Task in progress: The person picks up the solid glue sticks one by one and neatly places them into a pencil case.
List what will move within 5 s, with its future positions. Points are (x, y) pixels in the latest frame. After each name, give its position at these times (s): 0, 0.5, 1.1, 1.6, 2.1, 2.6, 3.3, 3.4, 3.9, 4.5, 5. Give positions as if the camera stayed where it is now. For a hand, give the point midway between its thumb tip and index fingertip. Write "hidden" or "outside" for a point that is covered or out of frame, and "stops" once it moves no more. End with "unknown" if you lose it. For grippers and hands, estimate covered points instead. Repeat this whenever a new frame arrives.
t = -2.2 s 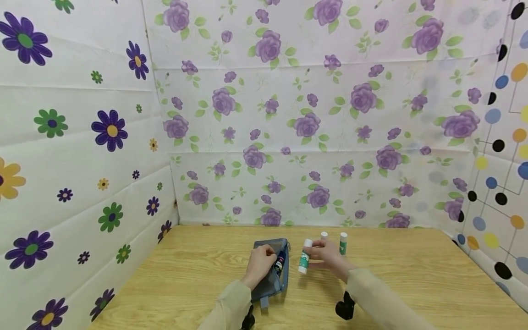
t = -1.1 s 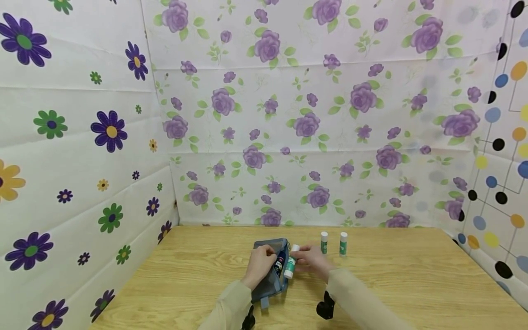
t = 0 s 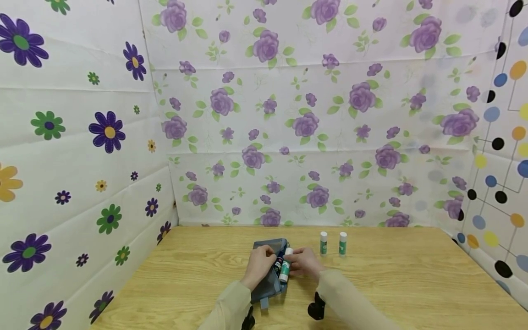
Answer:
right hand: (282, 254) (281, 254) (282, 258) (283, 257) (282, 256) (286, 254) (296, 249) (297, 248) (305, 241) (313, 236) (321, 228)

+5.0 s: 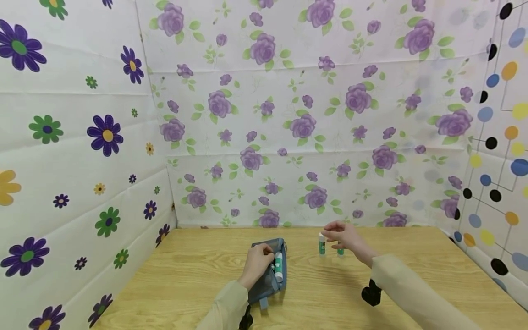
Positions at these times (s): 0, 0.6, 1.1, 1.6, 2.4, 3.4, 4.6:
right hand: (319, 228) (329, 224) (339, 220) (345, 218) (342, 222) (338, 230) (336, 236)

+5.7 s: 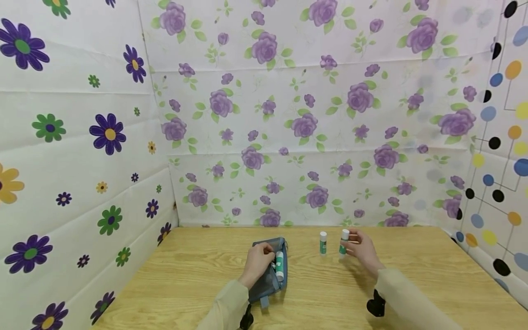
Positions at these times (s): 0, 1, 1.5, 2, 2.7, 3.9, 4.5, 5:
green and white glue stick: (344, 242) (334, 240) (324, 241) (316, 242) (308, 246) (299, 251) (294, 259) (289, 262)
right hand: (338, 235) (329, 232) (319, 233) (311, 234) (305, 236) (296, 241) (291, 249) (285, 253)

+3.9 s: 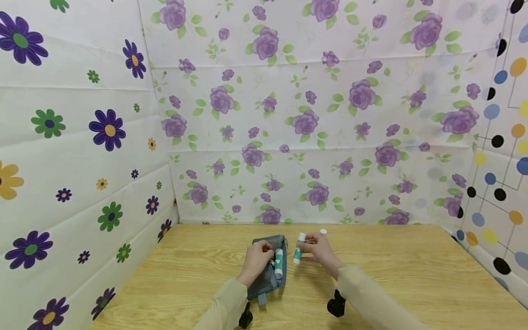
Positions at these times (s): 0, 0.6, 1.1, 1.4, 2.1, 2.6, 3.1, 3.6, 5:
green and white glue stick: (299, 248) (294, 256) (289, 260) (287, 261) (285, 263) (283, 264) (278, 266) stops
right hand: (296, 239) (291, 246) (285, 251) (283, 253) (282, 255) (280, 258) (277, 260) (281, 255) (310, 241)

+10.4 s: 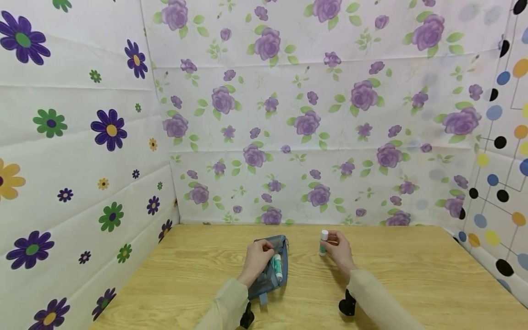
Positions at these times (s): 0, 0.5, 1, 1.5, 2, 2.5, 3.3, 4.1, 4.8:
green and white glue stick: (323, 242) (325, 242) (316, 244) (309, 245) (301, 248) (297, 251) (292, 258) (287, 264) (285, 267)
right hand: (319, 235) (319, 235) (313, 235) (306, 235) (297, 238) (293, 242) (288, 248) (282, 255) (281, 258)

